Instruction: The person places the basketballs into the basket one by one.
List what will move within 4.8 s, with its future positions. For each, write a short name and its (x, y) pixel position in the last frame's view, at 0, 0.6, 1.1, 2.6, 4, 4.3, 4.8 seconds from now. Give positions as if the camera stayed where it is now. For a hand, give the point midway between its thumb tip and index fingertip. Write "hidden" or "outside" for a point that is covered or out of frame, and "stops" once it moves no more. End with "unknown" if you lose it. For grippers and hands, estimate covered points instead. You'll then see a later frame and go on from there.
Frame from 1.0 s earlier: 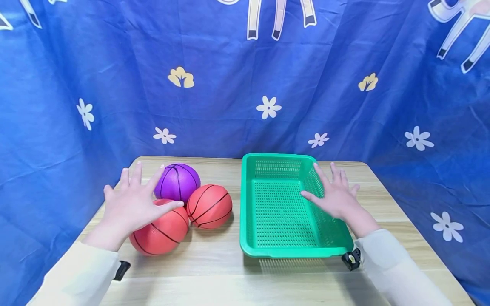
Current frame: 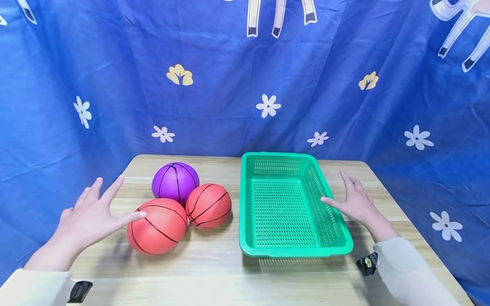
red basketball: (158, 226) (158, 226) (158, 227) (155, 219) (228, 154) (248, 152) (274, 149)
left hand: (118, 193) (124, 205) (130, 212) (127, 210) (202, 145) (224, 143) (253, 138)
right hand: (321, 183) (324, 191) (321, 193) stops

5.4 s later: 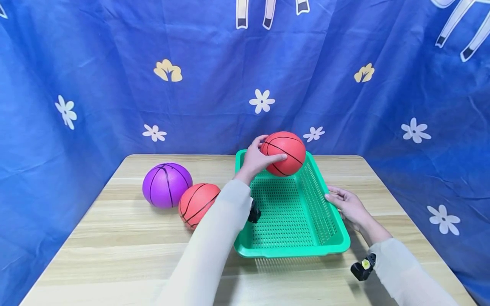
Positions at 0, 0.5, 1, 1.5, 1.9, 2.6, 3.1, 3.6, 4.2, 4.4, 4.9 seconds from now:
red basketball: (283, 154) (285, 165) (286, 173) (285, 177) stops
left hand: (264, 144) (266, 157) (269, 164) (270, 168) (264, 162) (272, 145) (262, 145) (221, 150) (174, 151) (162, 155) (142, 168)

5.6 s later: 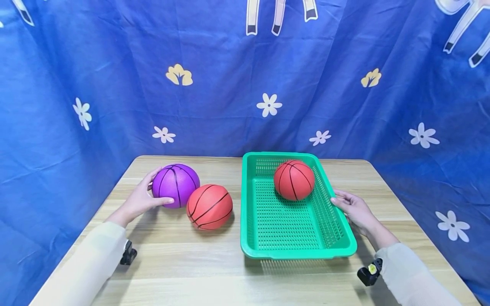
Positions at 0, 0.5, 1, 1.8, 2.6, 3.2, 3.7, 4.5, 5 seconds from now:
purple basketball: (176, 186) (175, 186) (168, 175) (176, 156) (227, 159) (268, 173) (292, 193) (305, 217) (306, 223)
left hand: (152, 183) (152, 184) (145, 173) (152, 152) (203, 154) (246, 167) (272, 186) (287, 210) (290, 219)

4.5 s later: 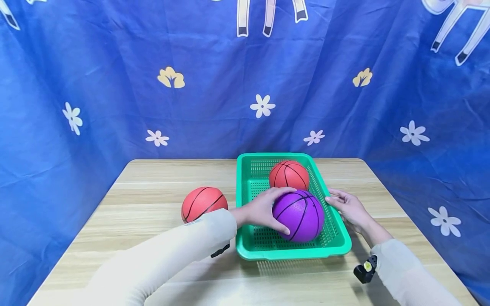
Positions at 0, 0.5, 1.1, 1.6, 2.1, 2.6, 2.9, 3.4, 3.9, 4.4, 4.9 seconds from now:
red basketball: (204, 207) (204, 207) (204, 207) (204, 207) (204, 207) (204, 207) (204, 207) (204, 207) (204, 209) (204, 210) (204, 196)
left hand: (281, 211) (285, 219) (278, 207) (253, 183) (222, 171) (195, 175) (186, 185) (185, 202) (187, 205) (188, 205) (186, 189)

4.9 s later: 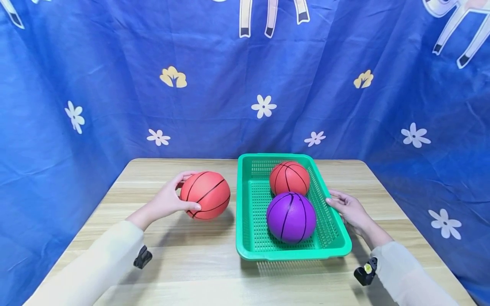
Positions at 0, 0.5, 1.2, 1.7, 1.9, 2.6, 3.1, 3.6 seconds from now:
red basketball: (205, 196) (219, 173) (251, 168) (260, 177) (262, 180) (268, 184) (264, 187) (263, 187)
left hand: (187, 189) (199, 167) (234, 163) (246, 171) (248, 173) (250, 178) (246, 176) (238, 175)

